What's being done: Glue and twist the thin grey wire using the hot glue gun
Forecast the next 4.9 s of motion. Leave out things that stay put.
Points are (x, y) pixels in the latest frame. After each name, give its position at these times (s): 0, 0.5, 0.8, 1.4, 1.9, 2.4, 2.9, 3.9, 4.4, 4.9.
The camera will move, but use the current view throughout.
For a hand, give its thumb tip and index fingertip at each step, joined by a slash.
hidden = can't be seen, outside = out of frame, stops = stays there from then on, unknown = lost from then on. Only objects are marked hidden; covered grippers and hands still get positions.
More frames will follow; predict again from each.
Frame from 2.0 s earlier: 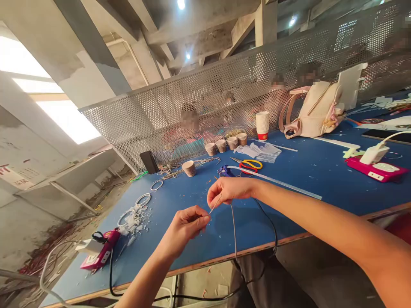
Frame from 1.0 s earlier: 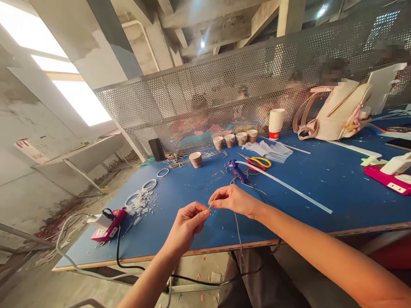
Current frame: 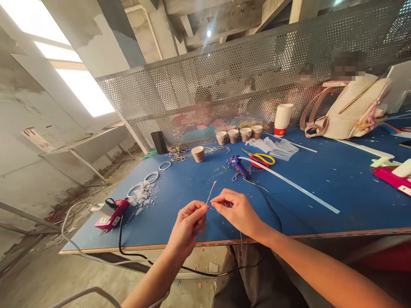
thin grey wire: (208, 200) (211, 202) (213, 204) (218, 205) (212, 195) (209, 193) (222, 199) (216, 192) (212, 185) (212, 173)
blue hot glue gun: (238, 165) (238, 165) (238, 165) (238, 165) (238, 165) (238, 165) (238, 165) (239, 163) (235, 157) (236, 172)
left hand: (208, 206)/(204, 212) (211, 209)/(211, 215) (213, 209)/(212, 215) (218, 210)/(215, 217) (214, 200)/(212, 205) (211, 199)/(210, 202) (224, 202)/(221, 209) (217, 198)/(219, 205) (211, 189)/(214, 196) (212, 176)/(214, 180)
right hand: (213, 203)/(211, 208) (212, 213)/(216, 221) (214, 215)/(214, 219) (225, 196)/(220, 199) (213, 227)/(215, 230) (223, 223)/(221, 219) (224, 185)/(225, 190) (241, 172)/(242, 167) (233, 162)/(232, 161) (236, 180)/(235, 185)

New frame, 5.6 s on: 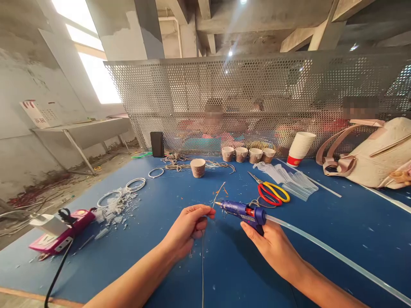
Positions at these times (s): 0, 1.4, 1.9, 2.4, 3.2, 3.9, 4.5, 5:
thin grey wire: (213, 204) (214, 204) (214, 205) (214, 204) (212, 205) (206, 202) (223, 242) (222, 242)
blue hot glue gun: (245, 212) (245, 215) (246, 215) (245, 216) (244, 217) (238, 208) (243, 214) (243, 214)
left hand: (212, 210)/(213, 214) (214, 210)/(214, 215) (213, 209)/(214, 215) (214, 208)/(214, 215) (210, 210)/(210, 217) (205, 207)/(206, 214) (223, 251)/(222, 270) (219, 257)/(221, 273)
right hand: (244, 223)/(242, 229) (245, 226)/(244, 233) (245, 225)/(244, 233) (244, 227)/(243, 234) (243, 226)/(239, 230) (237, 216)/(236, 212) (227, 257)/(221, 254) (223, 255)/(224, 256)

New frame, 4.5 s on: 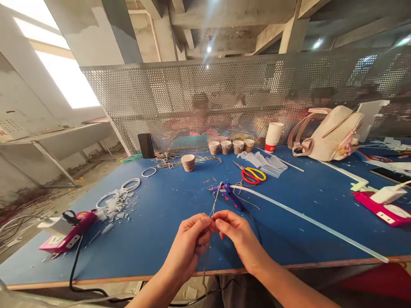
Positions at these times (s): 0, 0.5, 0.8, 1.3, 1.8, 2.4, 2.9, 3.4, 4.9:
thin grey wire: (213, 212) (212, 212) (209, 216) (209, 230) (230, 262) (199, 235) (228, 266) (197, 236) (200, 238)
left hand: (212, 217)/(213, 230) (210, 221)/(212, 233) (208, 222)/(211, 232) (204, 234)/(202, 239) (198, 246)/(197, 254) (194, 240)/(191, 244) (200, 258)/(197, 268) (191, 241)/(189, 247) (196, 245)/(193, 251)
right hand: (216, 221)/(212, 222) (213, 220)/(214, 222) (215, 224)/(217, 227) (210, 231)/(212, 230) (210, 239)/(209, 244) (200, 239)/(200, 243) (209, 254)/(208, 260) (205, 240)/(200, 246) (204, 246)/(198, 249)

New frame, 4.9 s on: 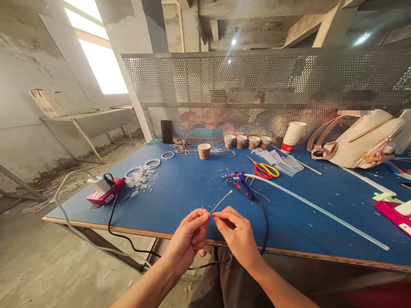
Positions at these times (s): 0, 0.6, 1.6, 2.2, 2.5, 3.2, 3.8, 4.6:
thin grey wire: (212, 211) (217, 227) (212, 215) (212, 216) (208, 205) (203, 194) stops
blue hot glue gun: (240, 181) (240, 181) (240, 181) (240, 181) (239, 179) (238, 199) (229, 205) (230, 207)
left hand: (209, 215)/(205, 220) (213, 229)/(208, 233) (208, 219)/(210, 222) (208, 217)/(208, 224) (206, 208)/(204, 215) (203, 198)/(202, 202) stops
right hand: (215, 218)/(209, 220) (213, 227)/(213, 228) (217, 224)/(210, 227) (224, 224)/(219, 225) (245, 187)/(246, 182) (239, 206)/(237, 202) (227, 211)/(229, 215) (227, 213)/(230, 218)

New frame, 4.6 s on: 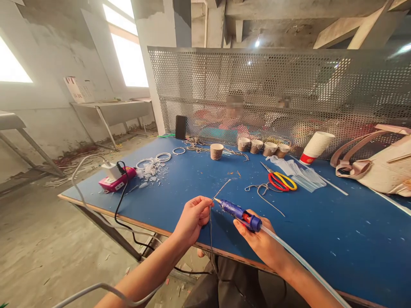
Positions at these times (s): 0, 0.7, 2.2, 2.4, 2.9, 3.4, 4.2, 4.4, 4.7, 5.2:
left hand: (213, 200)/(211, 206) (214, 200)/(211, 207) (218, 206)/(208, 208) stops
right hand: (237, 221)/(238, 227) (238, 221)/(238, 226) (240, 224)/(242, 231) (238, 223)/(244, 233) (238, 225)/(243, 235) (239, 224)/(241, 233) (240, 224)/(239, 229) (239, 224)/(237, 230) (238, 223)/(238, 228) (236, 224)/(240, 233)

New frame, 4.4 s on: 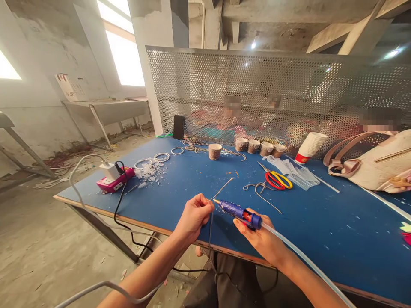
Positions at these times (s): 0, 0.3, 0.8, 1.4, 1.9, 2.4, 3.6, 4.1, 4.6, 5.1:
blue hot glue gun: (241, 215) (242, 213) (241, 217) (238, 217) (236, 218) (237, 215) (238, 216) (237, 217) (238, 219) (251, 209)
right hand: (238, 221)/(237, 227) (237, 220)/(237, 226) (236, 221)/(240, 230) (235, 222)/(239, 230) (232, 221)/(235, 229) (234, 219)/(238, 227) (235, 222)/(240, 230) (234, 222)/(237, 230) (235, 225)/(237, 232) (246, 215)/(246, 223)

